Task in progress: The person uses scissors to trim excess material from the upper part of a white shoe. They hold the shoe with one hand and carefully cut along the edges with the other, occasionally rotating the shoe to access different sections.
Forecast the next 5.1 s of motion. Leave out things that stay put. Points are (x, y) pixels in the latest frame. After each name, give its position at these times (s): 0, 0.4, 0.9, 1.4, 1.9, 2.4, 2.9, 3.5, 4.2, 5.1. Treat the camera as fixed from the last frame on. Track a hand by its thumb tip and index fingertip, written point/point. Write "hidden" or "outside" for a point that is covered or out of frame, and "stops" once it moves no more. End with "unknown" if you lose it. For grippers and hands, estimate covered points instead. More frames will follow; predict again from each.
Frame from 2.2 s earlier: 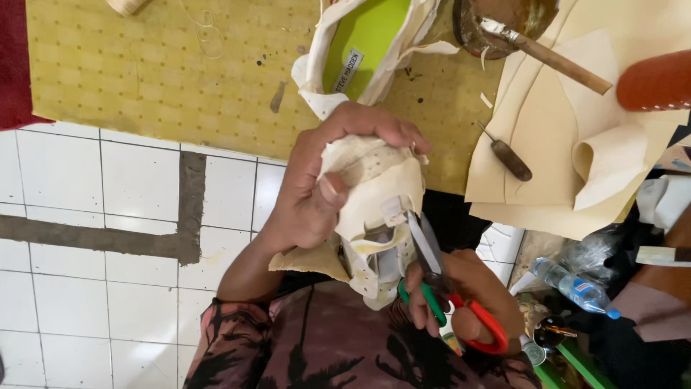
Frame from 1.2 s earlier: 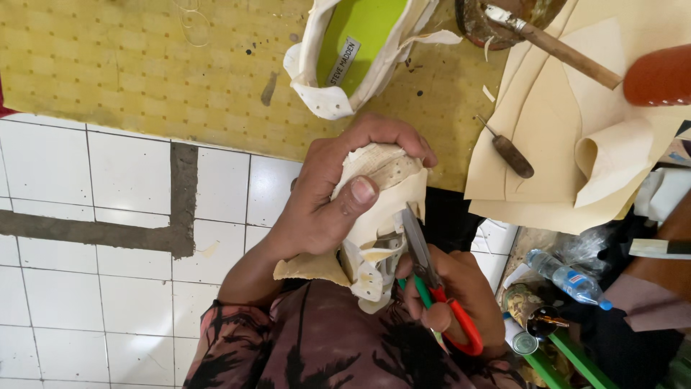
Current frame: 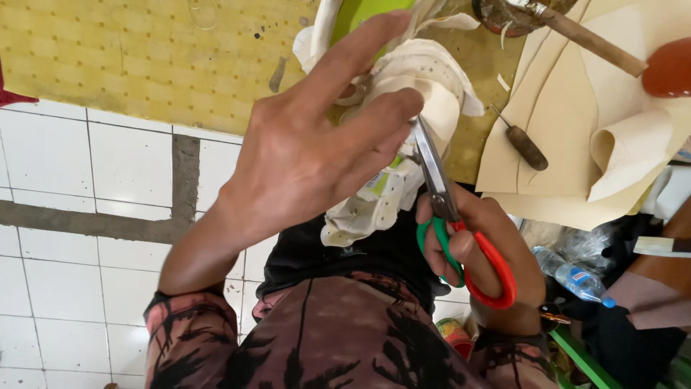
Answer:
scissors with red and green handles: (446, 211) (460, 186) (461, 174) (454, 168) (449, 168) (444, 180) (438, 187) stops
white shoe with green insole: (397, 151) (396, 166) (399, 147) (402, 146) (404, 147) (412, 146) (418, 139) (414, 143) stops
left hand: (408, 113)/(407, 112) (383, 64)/(395, 97) (379, 39)/(395, 65) (395, 50)/(392, 74) (395, 56)/(393, 74) (392, 55)/(397, 96) (405, 61)/(405, 90) (412, 63)/(409, 92) (409, 66)/(404, 94) (392, 75)/(399, 101)
right hand: (454, 241)/(420, 233) (481, 206)/(433, 212) (484, 189)/(438, 205) (478, 187)/(427, 198) (464, 192)/(423, 204) (462, 202)/(417, 209) (438, 216)/(413, 211) (436, 208)/(417, 202) (431, 210)/(418, 204) (425, 202)/(419, 208)

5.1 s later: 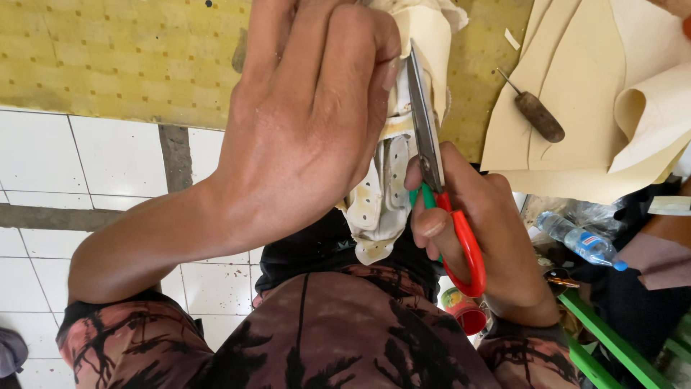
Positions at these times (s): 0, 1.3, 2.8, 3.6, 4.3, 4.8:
scissors with red and green handles: (433, 177) (436, 183) (491, 247) (512, 238) (543, 248) (427, 237)
white shoe with green insole: (395, 135) (391, 138) (370, 131) (388, 181) (386, 187) hidden
left hand: (358, 46)/(372, 81) (375, 47)/(372, 81) (304, 47)/(330, 84) (463, 87)/(503, 124) (456, 110)/(491, 147) (490, 120)/(499, 159)
right hand: (416, 199)/(412, 200) (419, 210)/(411, 203) (512, 306)/(448, 247) (570, 289)/(467, 253) (600, 285)/(515, 285) (409, 277)/(387, 282)

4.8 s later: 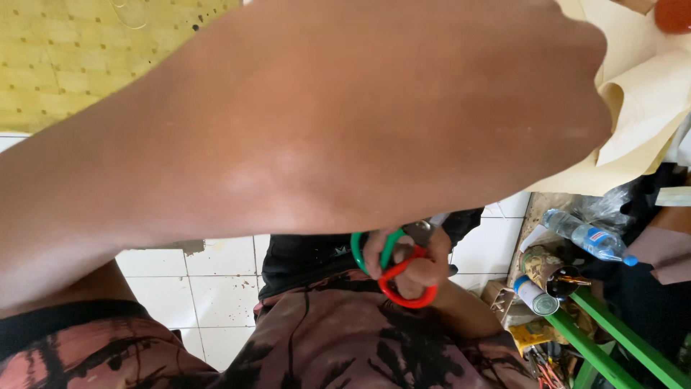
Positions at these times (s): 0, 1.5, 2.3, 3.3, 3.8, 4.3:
scissors with red and green handles: (416, 236) (394, 189) (421, 207) (526, 161) (520, 183) (515, 200)
white shoe with green insole: hidden (337, 153) (298, 92) (310, 153) (294, 160) (295, 170)
right hand: (400, 276)/(378, 282) (404, 223)/(369, 195) (432, 243)/(396, 219) (445, 161)/(505, 159) (433, 167)/(496, 172) (432, 172)/(482, 177)

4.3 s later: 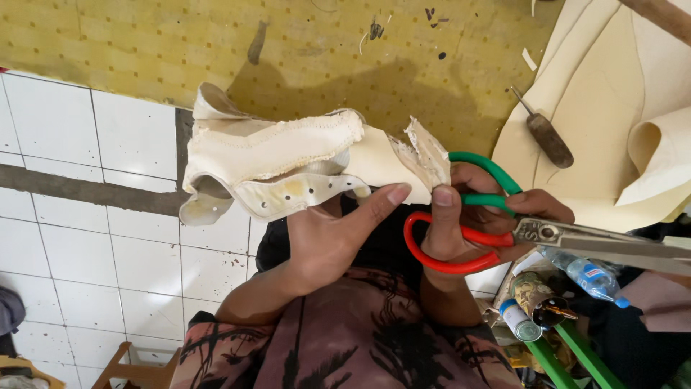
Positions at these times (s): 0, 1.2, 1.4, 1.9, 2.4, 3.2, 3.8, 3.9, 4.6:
scissors with red and green handles: (537, 231) (534, 212) (535, 212) (542, 194) (549, 178) (436, 206) (436, 217) (438, 223) (439, 226)
white shoe with green insole: (313, 160) (300, 136) (300, 139) (302, 122) (303, 80) (303, 64) (306, 74) (307, 76) (336, 81)
left hand: (408, 199)/(379, 164) (411, 185)/(390, 156) (401, 192)/(390, 157) (399, 177)/(394, 150) (410, 136)/(339, 168) (416, 127)/(330, 139) (405, 154)/(341, 181) (401, 160)/(371, 155) (396, 184)/(389, 169)
right hand: (454, 187)/(506, 201) (444, 174)/(473, 181) (449, 174)/(520, 185) (458, 162)/(527, 170) (513, 198)/(514, 163) (456, 249)/(408, 224) (466, 258)/(414, 243) (465, 263)/(415, 252) (485, 266)/(424, 261)

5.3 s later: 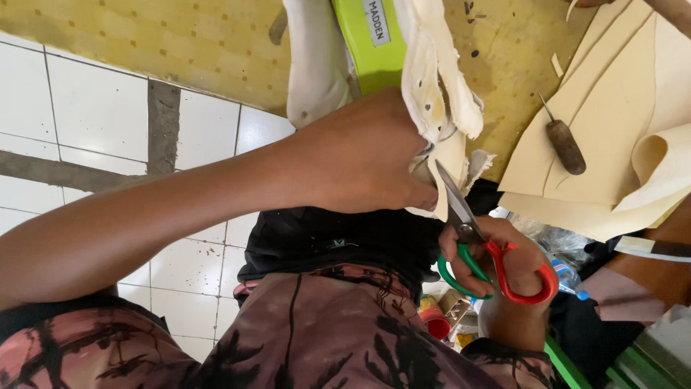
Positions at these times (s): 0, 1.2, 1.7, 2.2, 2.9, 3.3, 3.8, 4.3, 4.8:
scissors with red and green handles: (469, 230) (570, 227) (475, 248) (467, 249) (567, 130) (596, 121) (587, 176) (457, 244) (447, 216)
white shoe with green insole: (394, 70) (397, 59) (375, 76) (474, 149) (455, 133) (377, 82) (368, 100) (383, 91) (378, 106)
left hand: (438, 202)/(454, 182) (534, 138)/(498, 161) (469, 112)/(477, 121) (473, 122)/(467, 122) (502, 78)/(473, 91) (504, 103)/(415, 131) (480, 144)/(469, 123) (501, 135)/(434, 139) (490, 138)/(419, 160)
right hand: (535, 261)/(448, 266) (559, 272)/(524, 233) (502, 279)/(444, 254) (459, 279)/(436, 248) (513, 99)/(515, 108) (508, 114)/(578, 103) (514, 143)/(590, 145) (449, 263)/(436, 250) (474, 256)/(411, 232)

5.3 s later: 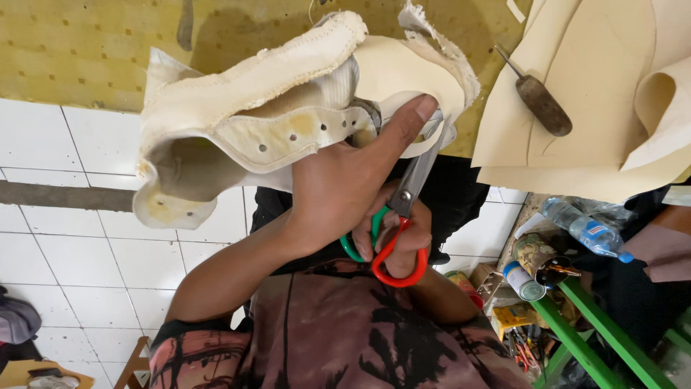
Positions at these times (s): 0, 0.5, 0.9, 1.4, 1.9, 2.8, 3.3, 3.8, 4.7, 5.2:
scissors with red and green handles: (402, 202) (417, 203) (425, 209) (435, 224) (441, 238) (440, 251) (436, 250) (463, 242) (430, 256) (425, 262)
white shoe with green insole: (308, 119) (305, 124) (305, 128) (305, 141) (303, 148) (287, 140) (285, 139) (271, 128) (264, 138) (259, 144)
left hand: (421, 125)/(402, 110) (372, 139)/(419, 127) (362, 157)/(417, 143) (362, 178)/(421, 164) (358, 189)/(421, 183) (324, 205)/(396, 204) (337, 189)/(404, 185) (393, 197)/(383, 158) (374, 206)/(378, 196) (365, 218)/(389, 187)
right hand: (415, 244)/(364, 220) (430, 247)/(384, 217) (436, 250)/(393, 220) (441, 261)/(405, 236) (448, 268)/(412, 250) (463, 281)/(423, 284) (463, 278)/(416, 280) (519, 244)/(449, 286) (462, 280)/(420, 291) (454, 283)/(421, 303)

